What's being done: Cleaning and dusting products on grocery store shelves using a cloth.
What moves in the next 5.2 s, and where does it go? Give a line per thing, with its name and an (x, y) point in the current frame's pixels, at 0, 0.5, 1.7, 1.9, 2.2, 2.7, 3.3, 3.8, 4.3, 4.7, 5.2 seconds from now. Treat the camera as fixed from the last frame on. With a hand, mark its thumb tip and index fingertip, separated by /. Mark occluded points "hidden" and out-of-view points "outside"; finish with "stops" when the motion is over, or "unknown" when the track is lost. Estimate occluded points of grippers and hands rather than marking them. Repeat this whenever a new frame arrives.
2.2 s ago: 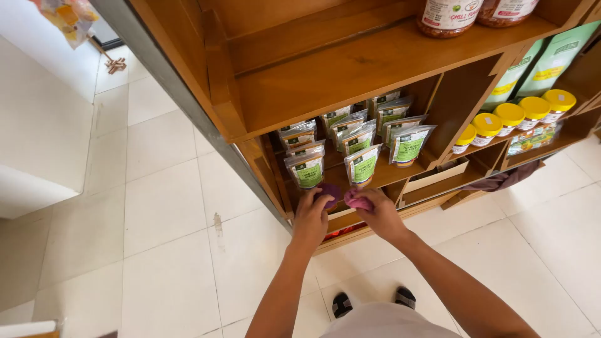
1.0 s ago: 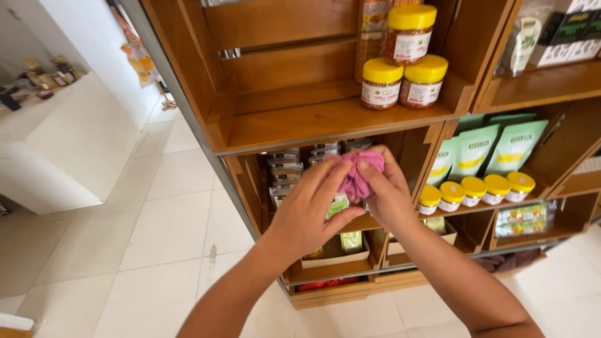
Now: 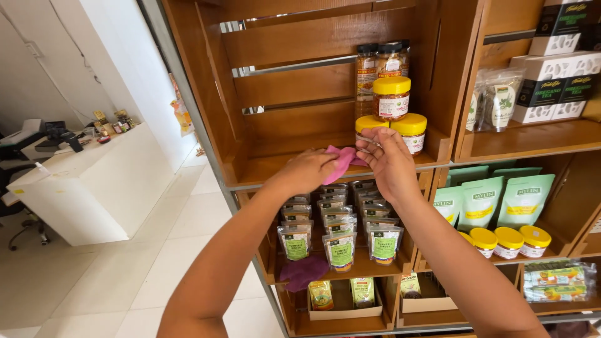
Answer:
pink cloth: (340, 161) (315, 139) (354, 144) (352, 150) (396, 167) (457, 168) (487, 204) (324, 151) (289, 156) (312, 147) (338, 138)
left hand: (336, 162)/(336, 154) (324, 143)/(320, 140) (356, 147)/(345, 149) (357, 155)/(342, 156) (401, 159)/(392, 156) (449, 165)/(453, 162) (513, 222)/(536, 180) (322, 161)/(327, 128) (287, 158)/(283, 158) (284, 134)/(287, 134) (331, 139)/(341, 131)
right hand: (386, 133)/(377, 133) (402, 132)/(395, 132) (428, 136)/(422, 137) (444, 137)/(438, 137) (464, 140)/(459, 141) (517, 159)/(514, 156) (487, 202)/(482, 176) (393, 170)/(389, 152) (335, 144)/(342, 128) (344, 148)/(351, 132) (378, 159)/(382, 151)

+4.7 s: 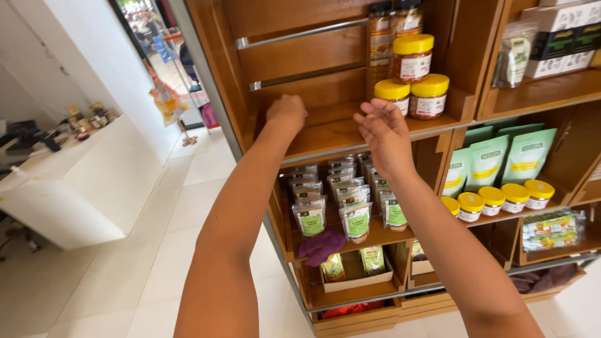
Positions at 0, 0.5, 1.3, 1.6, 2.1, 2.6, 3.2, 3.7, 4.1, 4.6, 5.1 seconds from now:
pink cloth: (328, 124) (352, 112) (359, 242) (315, 258) (298, 243) (325, 231) (323, 242) stops
dark purple cloth: (321, 247) (321, 247) (321, 247) (321, 247) (319, 244) (352, 265) (373, 238) (401, 225) (337, 106) (310, 30) (341, 11)
left hand: (297, 112)/(299, 113) (345, 114)/(354, 105) (351, 247)/(359, 237) (313, 263)/(316, 253) (293, 253)/(301, 241) (333, 253)/(335, 236) (365, 251)/(359, 229) (404, 238)/(386, 211) (336, 123)/(331, 87) (298, 52)/(309, 32) (320, 25)/(343, 11)
right hand: (370, 119)/(376, 102) (407, 126)/(410, 118) (401, 240)/(396, 235) (355, 260)/(351, 252) (322, 257)/(321, 241) (359, 272)/(365, 261) (375, 259)/(373, 243) (416, 244)/(411, 236) (390, 170)/(393, 141) (352, 99)/(358, 71) (379, 76)/(382, 44)

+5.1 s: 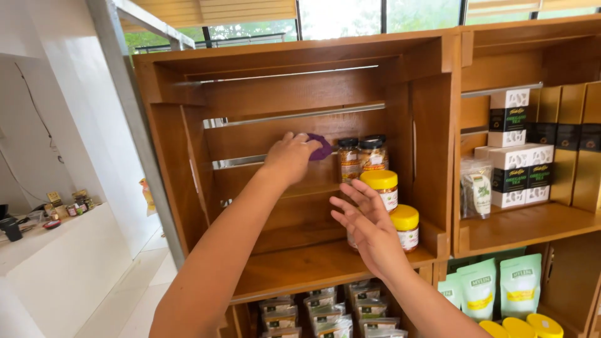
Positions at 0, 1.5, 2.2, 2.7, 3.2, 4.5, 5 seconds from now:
dark purple cloth: (318, 146) (251, 240) (281, 253) outside outside outside outside
small yellow-lidded chili jar: (492, 330) (492, 330) (492, 330) (492, 330) (492, 330) (492, 330) (565, 305)
left hand: (299, 157)/(320, 146) (229, 241)/(226, 236) (273, 269)/(284, 247) outside outside outside outside
right hand: (352, 212)/(354, 181) (369, 246)/(363, 230) outside/(355, 331) outside outside outside outside/(453, 319)

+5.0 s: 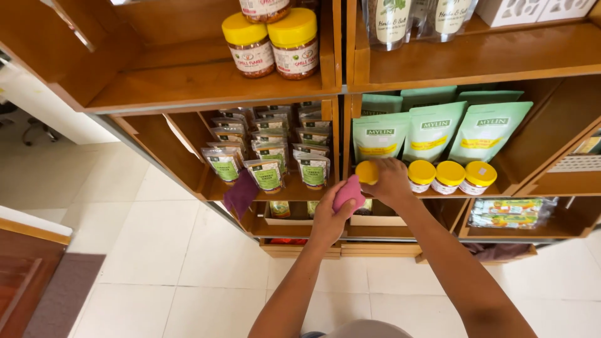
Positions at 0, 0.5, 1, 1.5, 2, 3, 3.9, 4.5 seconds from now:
pink cloth: (348, 193) (369, 178) (285, 176) (208, 191) (121, 168) (164, 160) (237, 165) (225, 165)
small yellow-lidded chili jar: (367, 175) (385, 193) (321, 184) (219, 189) (156, 176) (175, 184) (244, 148) (233, 134)
left hand: (353, 201)/(344, 182) (368, 195)/(382, 180) (266, 196)/(263, 172) (169, 204)/(181, 171) (59, 187)/(73, 154) (112, 181)/(138, 156) (210, 175)/(211, 143) (206, 173)/(201, 142)
right hand: (361, 187)/(370, 161) (371, 210)/(384, 168) (315, 203)/(326, 158) (198, 194)/(218, 153) (132, 184)/(159, 140) (162, 191)/(193, 154) (260, 145)/(254, 109) (237, 154)/(251, 91)

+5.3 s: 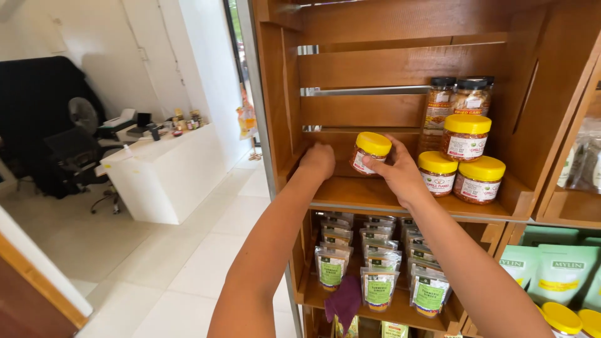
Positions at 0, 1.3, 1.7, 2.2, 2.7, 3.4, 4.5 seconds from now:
pink cloth: hidden (266, 148) (267, 152) (273, 159) (283, 172) (398, 170) (526, 246)
small yellow-lidded chili jar: (370, 154) (314, 151) (314, 151) (309, 149) (318, 145) stops
yellow-lidded chili flakes jar: (465, 137) (465, 137) (465, 137) (465, 137) (465, 137) (467, 129) (470, 241)
left hand: (325, 161)/(326, 157) (265, 163)/(275, 148) (264, 165)/(273, 152) (270, 172)/(281, 158) (294, 183)/(293, 166) (404, 177)/(398, 154) (538, 271)/(529, 235)
right hand: (365, 158)/(382, 136) (308, 157)/(320, 135) (315, 159)/(319, 135) (306, 167)/(314, 133) (341, 154)/(340, 133) (458, 145)/(514, 96) (506, 248)/(473, 235)

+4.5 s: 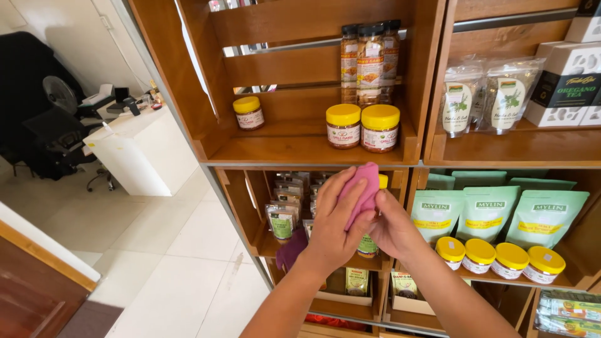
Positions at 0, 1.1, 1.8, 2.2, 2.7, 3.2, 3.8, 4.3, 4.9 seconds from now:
pink cloth: (362, 191) (284, 203) (254, 195) (212, 111) (238, 107) hidden hidden (228, 122) (227, 147)
yellow-lidded chili flakes jar: (378, 192) (327, 200) (272, 155) (270, 110) (282, 108) stops
yellow-lidded chili flakes jar: (343, 126) (343, 126) (343, 126) (343, 126) (343, 126) (343, 126) (343, 126) (343, 126) (321, 128)
left hand: (370, 211)/(363, 181) (273, 199)/(283, 180) (244, 179)/(262, 157) (214, 121)/(216, 99) (238, 127)/(246, 110) (245, 133)/(251, 123) (249, 133)/(249, 127) (224, 133)/(232, 112) (225, 153)/(229, 128)
right hand: (381, 196)/(365, 186) (328, 209)/(330, 185) (255, 170)/(290, 129) (260, 119)/(277, 90) (274, 119)/(290, 98) (279, 124)/(298, 85) (281, 119)/(299, 85) (284, 100)/(293, 84) (293, 142)/(300, 117)

